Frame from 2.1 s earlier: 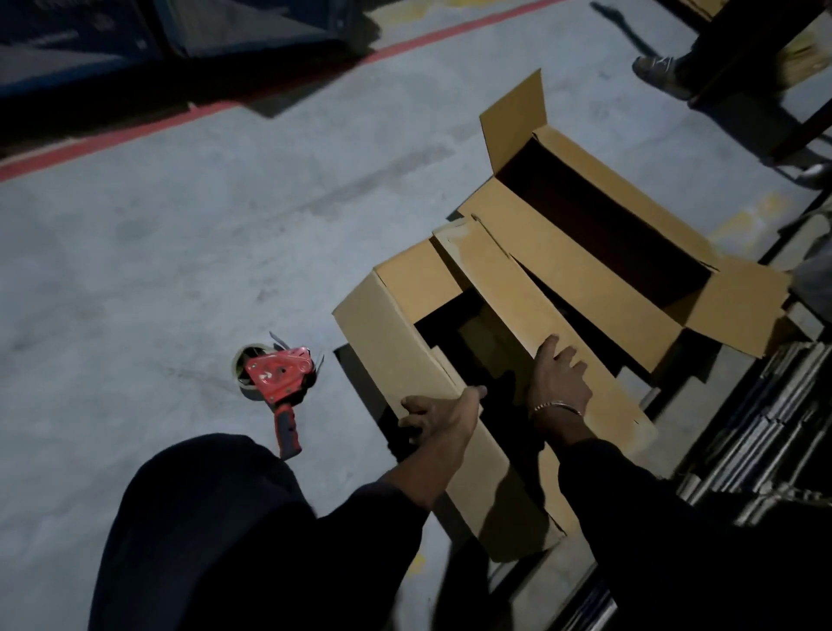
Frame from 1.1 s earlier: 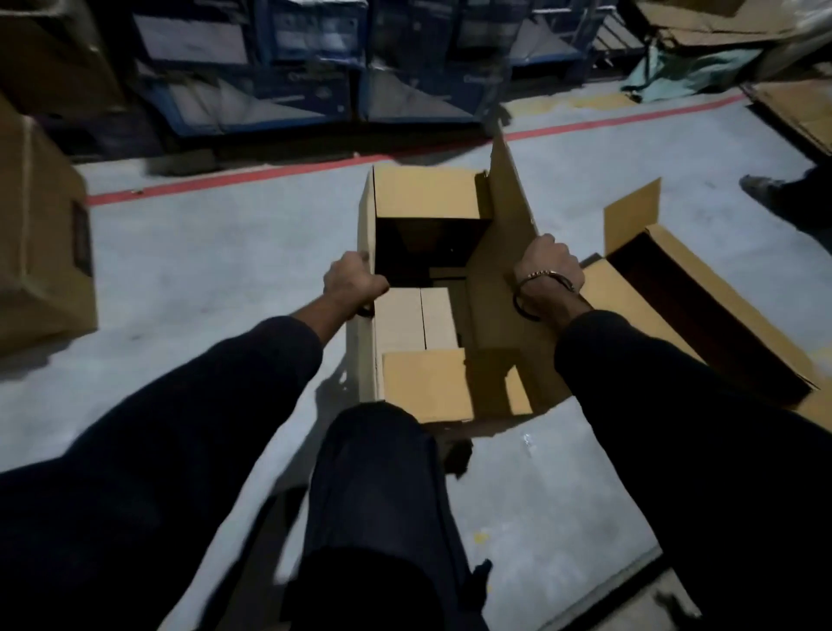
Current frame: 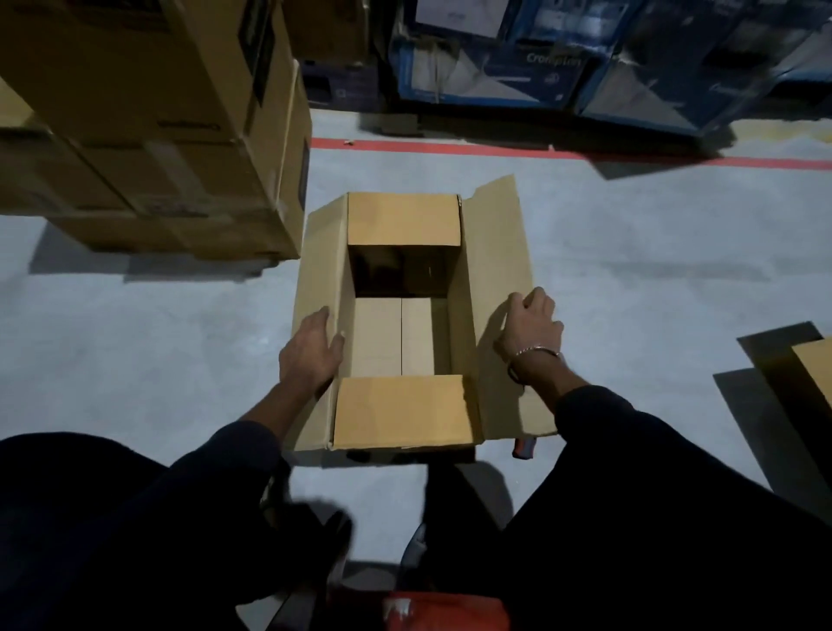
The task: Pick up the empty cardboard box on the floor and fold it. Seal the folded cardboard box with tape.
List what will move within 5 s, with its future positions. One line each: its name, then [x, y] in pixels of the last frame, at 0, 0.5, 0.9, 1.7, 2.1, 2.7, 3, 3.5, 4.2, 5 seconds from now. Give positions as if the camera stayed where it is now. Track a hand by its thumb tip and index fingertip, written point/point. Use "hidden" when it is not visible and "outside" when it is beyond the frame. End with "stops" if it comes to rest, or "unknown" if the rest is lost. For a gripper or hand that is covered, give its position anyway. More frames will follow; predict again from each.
brown cardboard box: [410, 323] [404, 318] [414, 324] [406, 326] [401, 322] [389, 321] [397, 317] [406, 322] [406, 321] [440, 314]
red tape dispenser with tape roll: [525, 442] [525, 442] [525, 442] [525, 442] [525, 442] [549, 346] [551, 322] [631, 350] [585, 346] [307, 385]
left hand: [341, 335]/[325, 313] [264, 367]/[263, 372] [373, 362]/[371, 358] [390, 381]/[336, 373] [467, 360]/[481, 334] [481, 366]/[481, 360] [484, 369]/[479, 361] [468, 339]/[457, 322] [358, 378]/[338, 357] [369, 302]/[375, 339]
right hand: [511, 342]/[519, 305] [470, 385]/[495, 334] [481, 333]/[499, 321] [429, 379]/[469, 373] [493, 385]/[498, 394] [526, 416]/[547, 423] [528, 382]/[524, 397] [530, 341]/[527, 350] [473, 363]/[454, 347] [445, 426]/[430, 416]

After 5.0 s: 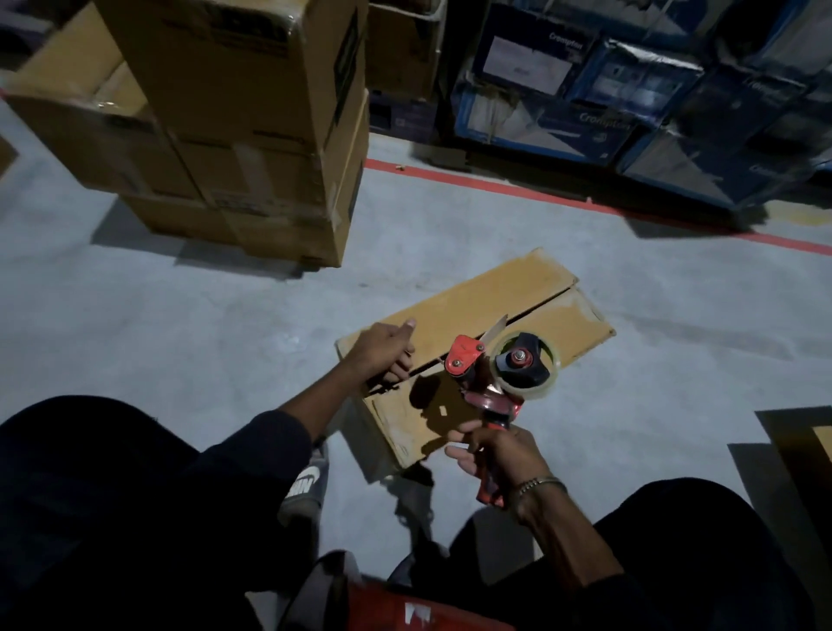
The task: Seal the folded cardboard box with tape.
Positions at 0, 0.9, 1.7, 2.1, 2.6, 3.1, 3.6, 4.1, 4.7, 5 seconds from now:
red tape dispenser with tape roll: [501, 372] [468, 334] [364, 403] [359, 416] [367, 417] [373, 395] [374, 394] [376, 388] [392, 424] [407, 450]
left hand: [414, 319]/[413, 354] [381, 331]/[386, 337] [330, 331]/[327, 335] [327, 340]/[318, 362] [331, 345]/[324, 345] [337, 338]/[330, 344] [323, 352]/[343, 345] [344, 339]/[340, 336] stops
right hand: [473, 448]/[460, 436] [441, 401]/[437, 398] [381, 460]/[390, 453] [379, 466]/[384, 458] [385, 468]/[393, 471] [383, 450]/[391, 449] [386, 448]/[392, 446] [379, 448]/[389, 456] [401, 487]/[418, 506] [434, 522]/[443, 533]

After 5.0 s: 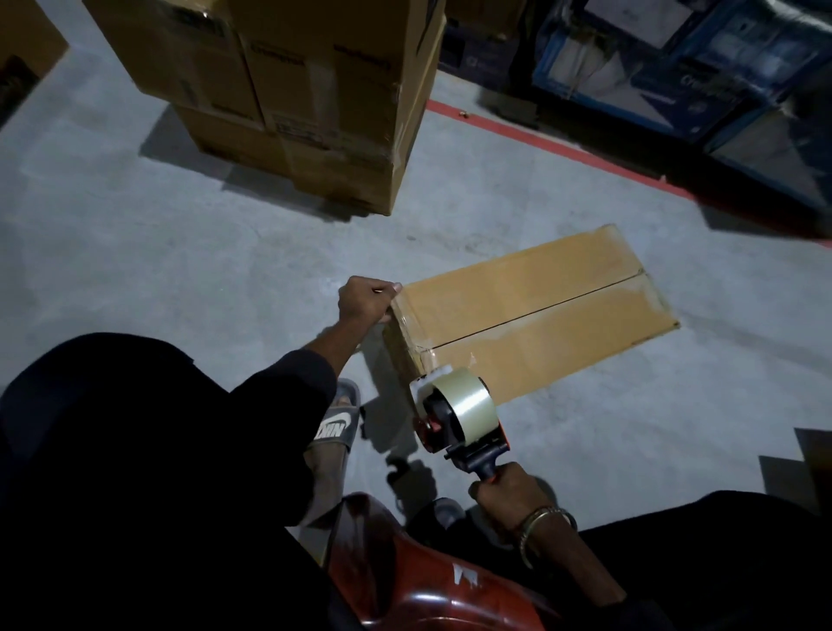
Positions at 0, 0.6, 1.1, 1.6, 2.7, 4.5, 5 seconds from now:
brown cardboard box: [526, 319] [527, 318] [558, 298] [563, 298] [560, 297] hidden hidden
red tape dispenser with tape roll: [460, 416] [460, 437] [475, 391] [476, 394] [469, 402] hidden hidden
left hand: [398, 289]/[392, 290] [396, 286]/[392, 290] [450, 284]/[428, 249] [463, 343]/[444, 276] [466, 346]/[446, 276] unknown
right hand: [478, 489]/[487, 502] [490, 514]/[498, 522] [489, 462]/[489, 474] [474, 464]/[479, 483] [444, 469]/[441, 482] unknown

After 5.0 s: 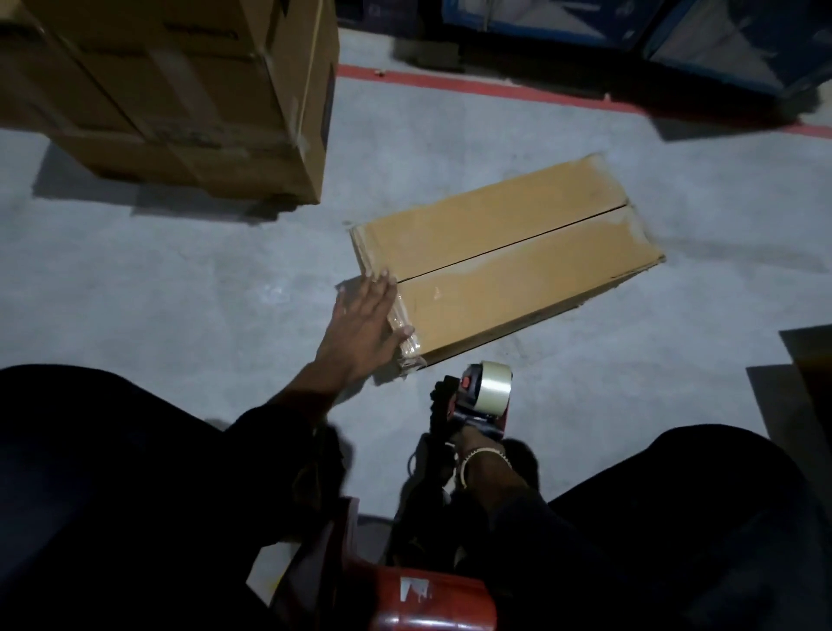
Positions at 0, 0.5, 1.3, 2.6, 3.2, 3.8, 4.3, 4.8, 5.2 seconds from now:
brown cardboard box: hidden [500, 254] [475, 321] [464, 344] stops
red tape dispenser with tape roll: hidden [603, 320] [529, 294] [480, 199] [446, 193] [415, 251] [421, 253] [414, 262] [400, 256]

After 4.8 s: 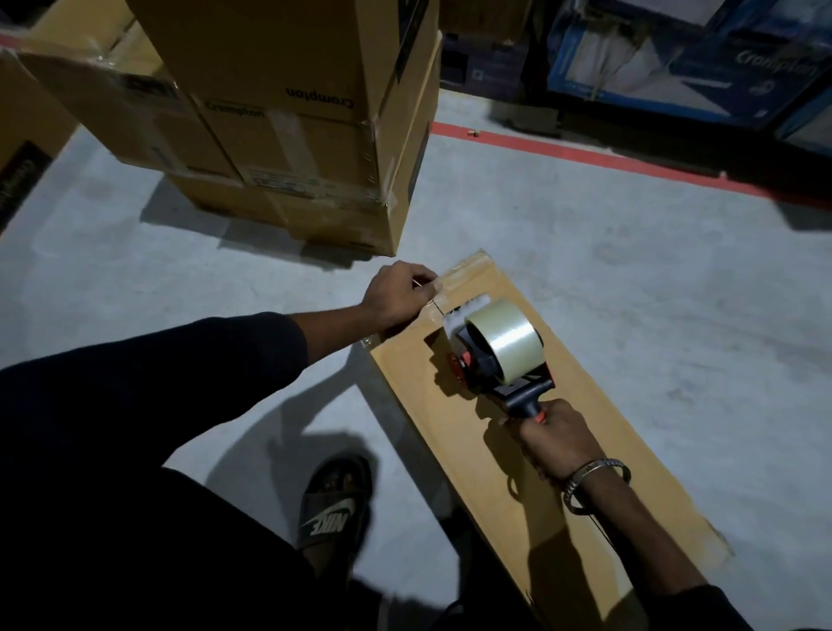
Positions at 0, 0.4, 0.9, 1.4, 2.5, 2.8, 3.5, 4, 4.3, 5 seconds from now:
brown cardboard box: [526, 429] [528, 428] [520, 427] [523, 431] [493, 385] [491, 378] [491, 348] [494, 290] stops
red tape dispenser with tape roll: [498, 351] [484, 345] [522, 407] [570, 469] [545, 426] [562, 459] [631, 542] [583, 427] [582, 429] [603, 491]
left hand: [434, 285]/[432, 281] [432, 284]/[430, 283] [431, 283]/[425, 279] [431, 278]/[424, 276] [483, 409]/[501, 347] [495, 384]/[503, 347] [505, 355]/[506, 324] [507, 274]/[512, 249] [508, 306]/[510, 279] [537, 366]/[542, 337]
right hand: [510, 426]/[520, 436] [508, 413]/[515, 420] [557, 491]/[572, 496] [606, 560]/[624, 579] [579, 511]/[590, 528] [602, 558]/[616, 567] outside [581, 511]/[603, 538] [578, 512]/[601, 535] [618, 601]/[635, 617]

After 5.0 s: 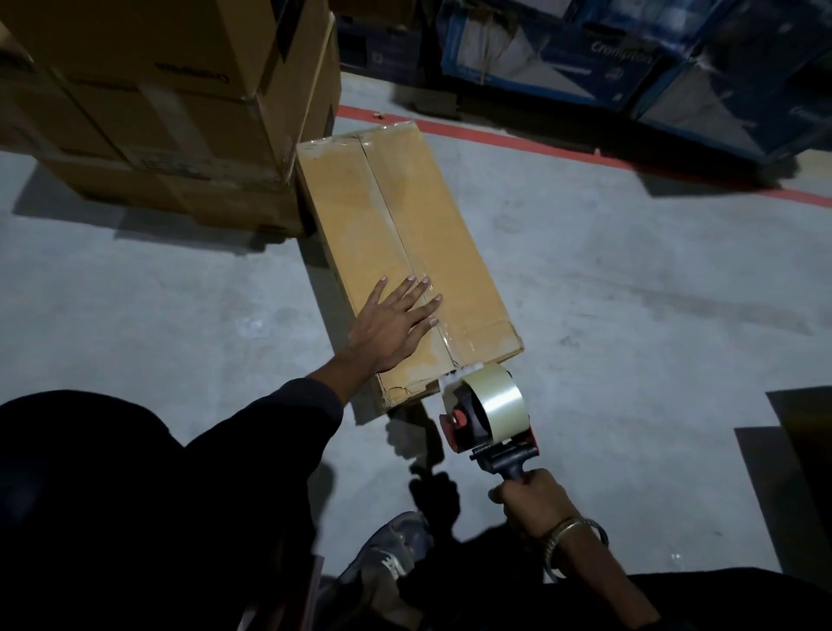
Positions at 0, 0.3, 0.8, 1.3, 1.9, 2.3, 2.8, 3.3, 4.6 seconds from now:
brown cardboard box: [406, 260] [404, 261] [401, 253] [408, 256] [407, 256] [408, 258] [402, 249] [402, 250] [382, 314]
red tape dispenser with tape roll: [486, 414] [467, 406] [456, 410] [453, 412] [462, 404] [470, 403] [473, 404] [540, 383] [490, 334]
left hand: [430, 319]/[436, 294] [429, 318]/[436, 295] [458, 355]/[439, 292] [461, 364]/[442, 292] [463, 366]/[442, 291] [464, 366]/[443, 292] [464, 353]/[438, 283] [482, 371]/[434, 295] [365, 420]/[345, 367]
right hand: [500, 498]/[510, 505] [451, 491]/[462, 494] [430, 475]/[432, 480] [425, 465]/[419, 473] [453, 453]/[464, 461] [465, 451]/[479, 453] [487, 437]/[504, 445] [549, 423]/[563, 432] [490, 412]/[522, 410]

